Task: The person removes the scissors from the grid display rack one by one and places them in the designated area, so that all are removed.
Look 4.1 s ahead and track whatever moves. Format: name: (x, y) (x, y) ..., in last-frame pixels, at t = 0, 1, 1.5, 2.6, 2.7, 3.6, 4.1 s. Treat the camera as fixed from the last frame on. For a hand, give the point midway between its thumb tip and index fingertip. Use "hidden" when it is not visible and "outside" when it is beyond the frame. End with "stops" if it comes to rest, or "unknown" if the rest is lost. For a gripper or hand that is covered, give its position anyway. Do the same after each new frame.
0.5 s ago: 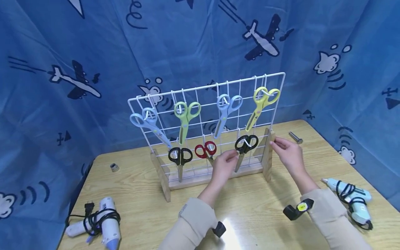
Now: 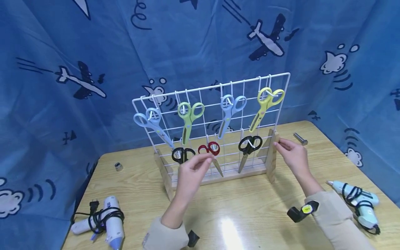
light blue safety scissors: (156, 128) (157, 127) (159, 139) (255, 211) (259, 215) (269, 221) (268, 221)
left hand: (210, 156) (159, 129) (160, 140) (251, 207) (255, 210) (265, 217) (259, 215)

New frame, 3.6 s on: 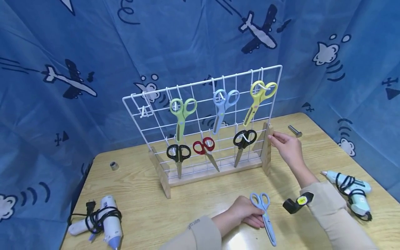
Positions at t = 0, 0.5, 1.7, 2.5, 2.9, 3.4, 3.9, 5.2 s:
green safety scissors: (181, 117) (181, 117) (181, 117) (183, 118) (184, 119) (183, 125) (207, 160) (236, 212)
left hand: (261, 210) (256, 209) (177, 126) (182, 120) (183, 121) (184, 128) (205, 161) (233, 207)

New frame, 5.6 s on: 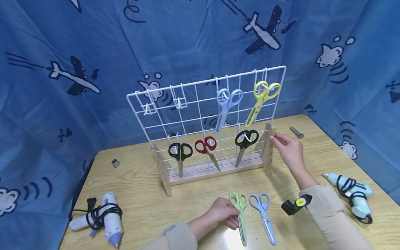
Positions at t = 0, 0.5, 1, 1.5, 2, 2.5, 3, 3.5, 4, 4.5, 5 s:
light blue safety scissors: (225, 108) (225, 108) (225, 108) (225, 108) (225, 108) (225, 108) (227, 111) (226, 112) (231, 121) (225, 158) (219, 192)
left hand: (238, 210) (240, 211) (239, 210) (232, 186) (218, 134) (217, 114) (225, 114) (223, 114) (226, 126) (222, 159) (217, 188)

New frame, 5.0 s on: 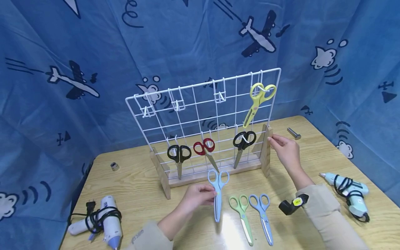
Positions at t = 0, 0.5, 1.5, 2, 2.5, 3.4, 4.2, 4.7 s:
light blue safety scissors: (218, 192) (217, 210) (221, 217) stops
yellow safety scissors: (257, 103) (257, 103) (257, 103) (257, 103) (257, 103) (257, 103) (260, 106) (268, 107)
left hand: (216, 189) (215, 205) (219, 214) (218, 212) (231, 161) (249, 108) (257, 111) (263, 112)

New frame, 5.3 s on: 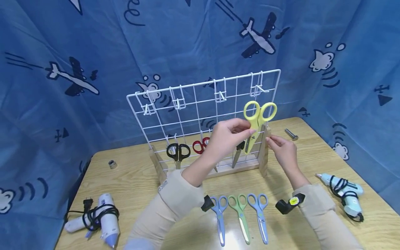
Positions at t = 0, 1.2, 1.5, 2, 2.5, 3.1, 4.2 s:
yellow safety scissors: (256, 125) (196, 205) (196, 213) (201, 218) stops
left hand: (251, 129) (196, 201) (196, 209) (201, 214) (201, 215) (198, 207) (233, 150)

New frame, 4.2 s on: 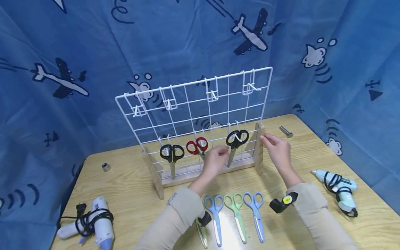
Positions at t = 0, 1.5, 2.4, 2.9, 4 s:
large black-handled scissors: (234, 147) (244, 155) (193, 185) (169, 209) (173, 226)
left hand: (227, 150) (241, 158) (193, 185) (170, 207) (174, 224)

